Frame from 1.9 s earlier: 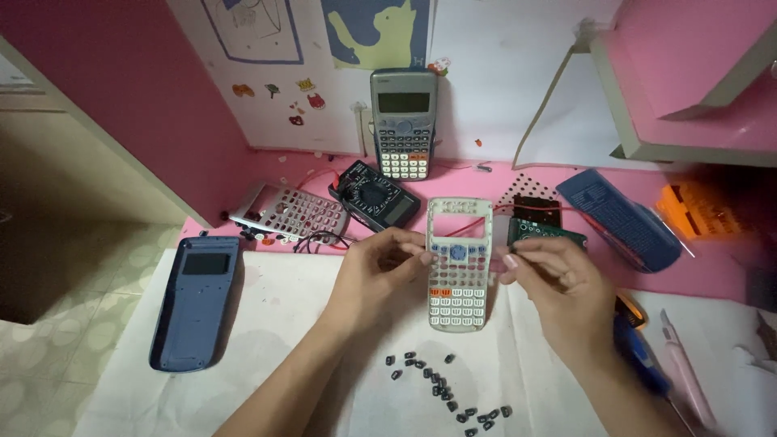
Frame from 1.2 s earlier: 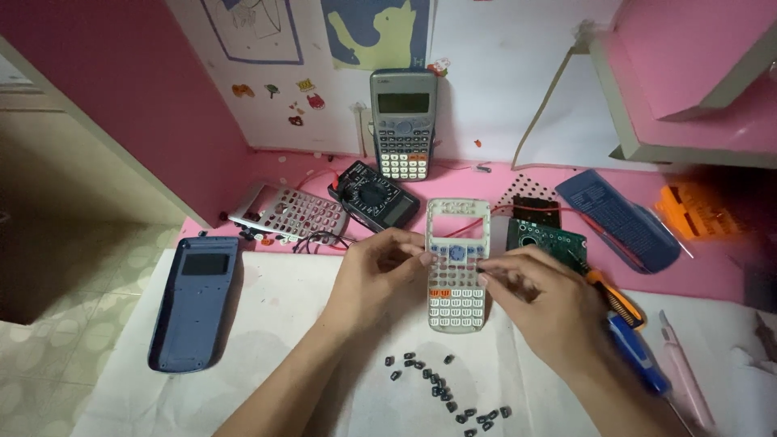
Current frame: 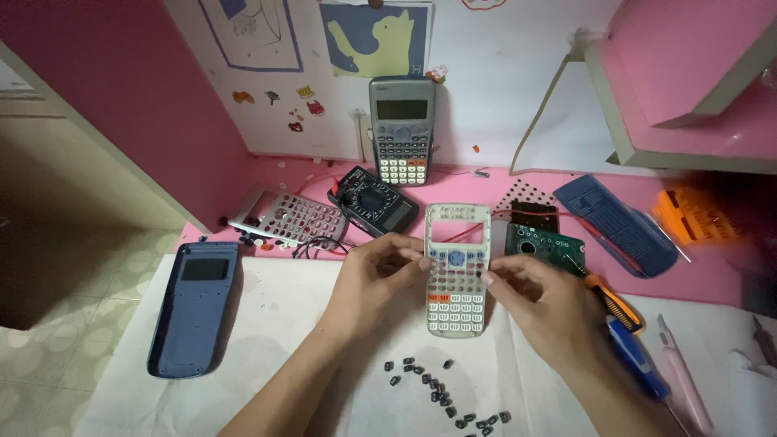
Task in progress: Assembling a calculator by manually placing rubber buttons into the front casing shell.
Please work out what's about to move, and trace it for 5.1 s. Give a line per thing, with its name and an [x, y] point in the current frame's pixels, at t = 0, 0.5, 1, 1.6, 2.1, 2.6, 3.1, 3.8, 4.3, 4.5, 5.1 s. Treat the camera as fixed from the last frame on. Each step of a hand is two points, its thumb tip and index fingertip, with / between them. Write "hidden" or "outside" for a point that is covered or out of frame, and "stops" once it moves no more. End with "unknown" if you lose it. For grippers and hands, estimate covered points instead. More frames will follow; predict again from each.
small black calculator button: [448, 364] [448, 364] [448, 364] [448, 364] [447, 362] [497, 270] [489, 266] [487, 267] [481, 269] stops
right hand: [488, 280]/[490, 277] [487, 280]/[488, 279] [489, 281]/[489, 274] [452, 363]/[444, 359] [451, 365]/[446, 367] [496, 282]/[502, 272] [493, 279]/[489, 260] [491, 278]/[490, 263] [490, 275]/[487, 263] [488, 276]/[487, 260] [491, 278]/[489, 271]

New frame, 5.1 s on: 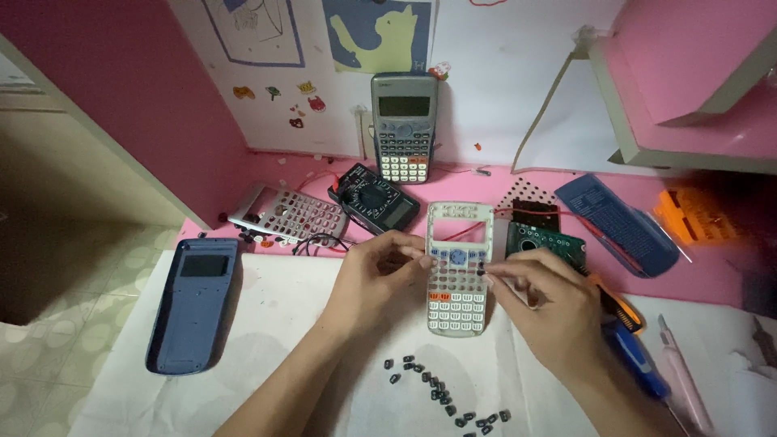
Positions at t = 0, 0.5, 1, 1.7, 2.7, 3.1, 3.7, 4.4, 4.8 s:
small black calculator button: [426, 378] [426, 378] [426, 378] [427, 372] [478, 284] [482, 274] [490, 269] [485, 273] [482, 274]
right hand: [493, 277]/[490, 270] [492, 280]/[489, 271] [437, 372]/[431, 372] [435, 370]/[430, 377] [492, 289]/[476, 282] [496, 284]/[485, 265] [499, 279]/[496, 266] [490, 283]/[492, 271] [486, 288]/[489, 274]

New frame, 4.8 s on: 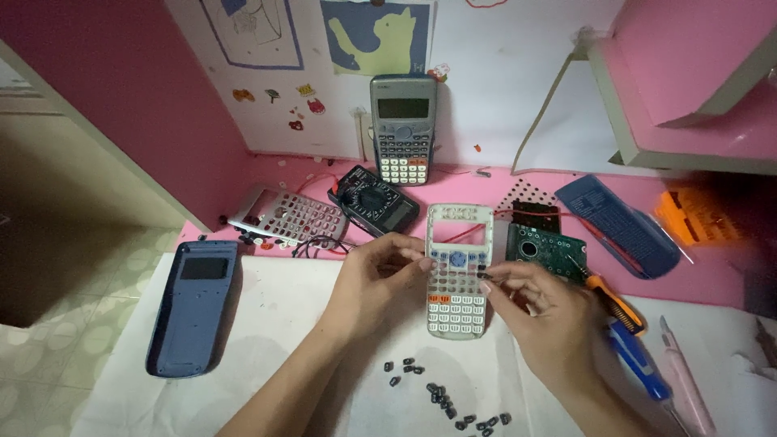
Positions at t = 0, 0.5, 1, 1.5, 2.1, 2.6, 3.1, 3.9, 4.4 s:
small black calculator button: [482, 276] [481, 269] [472, 269] hidden hidden [505, 251] [485, 274] [478, 284] [479, 282]
right hand: [486, 289]/[489, 276] [487, 280]/[487, 268] [477, 281]/[476, 265] [492, 279]/[492, 260] [487, 280]/[482, 270] [506, 263]/[510, 253] [489, 279]/[491, 273] [475, 289]/[481, 282] [485, 293]/[496, 289]

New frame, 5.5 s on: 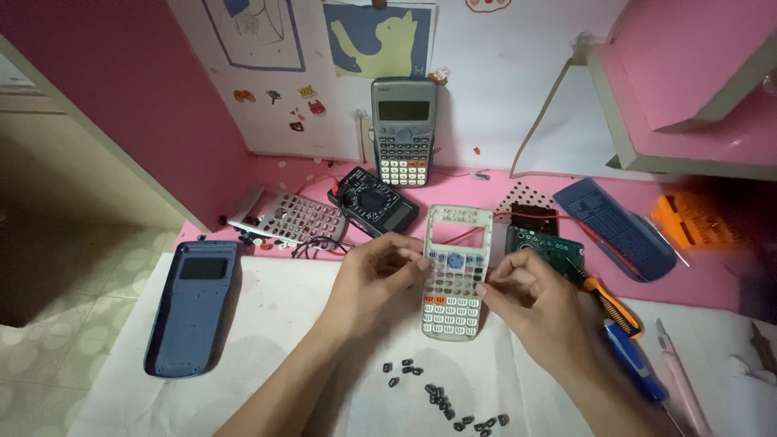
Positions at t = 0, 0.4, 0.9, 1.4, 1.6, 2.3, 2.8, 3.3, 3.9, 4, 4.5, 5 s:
small black calculator button: [503, 420] [503, 420] [503, 420] [503, 420] [503, 420] [486, 291] [481, 291] [475, 289] stops
small black calculator button: hidden hidden hidden hidden hidden hidden hidden hidden [437, 394] [436, 393] [448, 359] [485, 283]
right hand: [479, 290]/[496, 286] [481, 291]/[500, 285] [481, 293]/[496, 286] [495, 389]/[496, 380] [517, 432]/[503, 407] [490, 301]/[488, 296] [481, 299]/[487, 297] [484, 307]/[489, 303] [439, 390]/[435, 391] [438, 393]/[434, 390] [449, 363]/[451, 360] [486, 297]/[483, 278]

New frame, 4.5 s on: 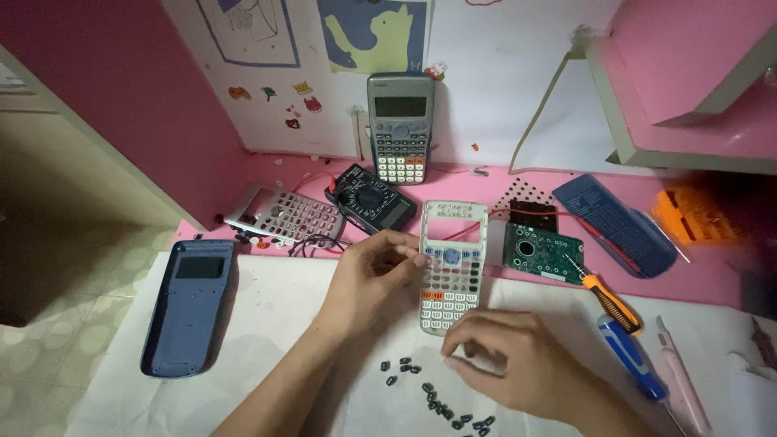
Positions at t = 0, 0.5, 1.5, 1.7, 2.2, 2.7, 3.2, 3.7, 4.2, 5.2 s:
small black calculator button: [446, 357] [483, 281] [469, 288] stops
small black calculator button: [427, 387] [427, 387] [427, 387] [427, 387] [427, 387] [427, 387] [427, 387] [427, 387] [430, 386] [472, 284]
right hand: [447, 362]/[449, 358] [485, 294]/[481, 276] [473, 301]/[472, 282] [476, 295]/[476, 287] [467, 299]/[470, 293] [466, 298]/[472, 296] [466, 299]/[472, 297] [434, 385]/[418, 387] [428, 386]/[430, 389] [477, 295]/[478, 281]

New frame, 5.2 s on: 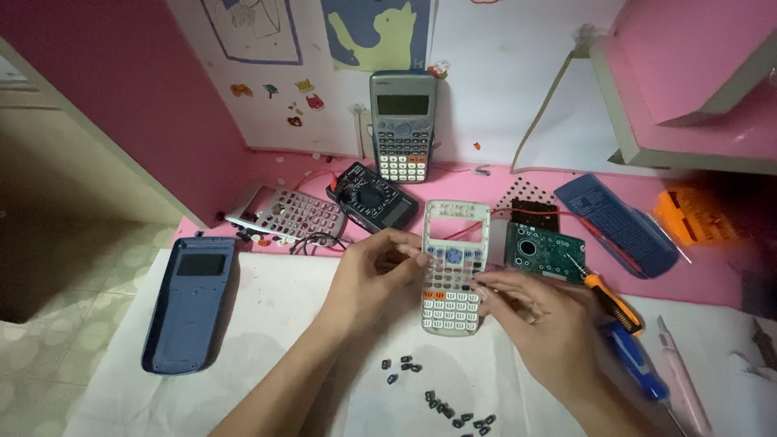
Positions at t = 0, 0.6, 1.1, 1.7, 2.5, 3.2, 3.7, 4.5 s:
small black calculator button: [416, 368] [416, 368] [416, 368] [416, 368] [414, 367] [466, 298] [478, 278] [472, 276]
right hand: [478, 294]/[479, 280] [476, 292]/[472, 276] [475, 288]/[471, 274] [465, 315]/[464, 308] [415, 367]/[417, 365] [466, 309]/[462, 291] [482, 295]/[481, 279] [480, 279]/[481, 272]

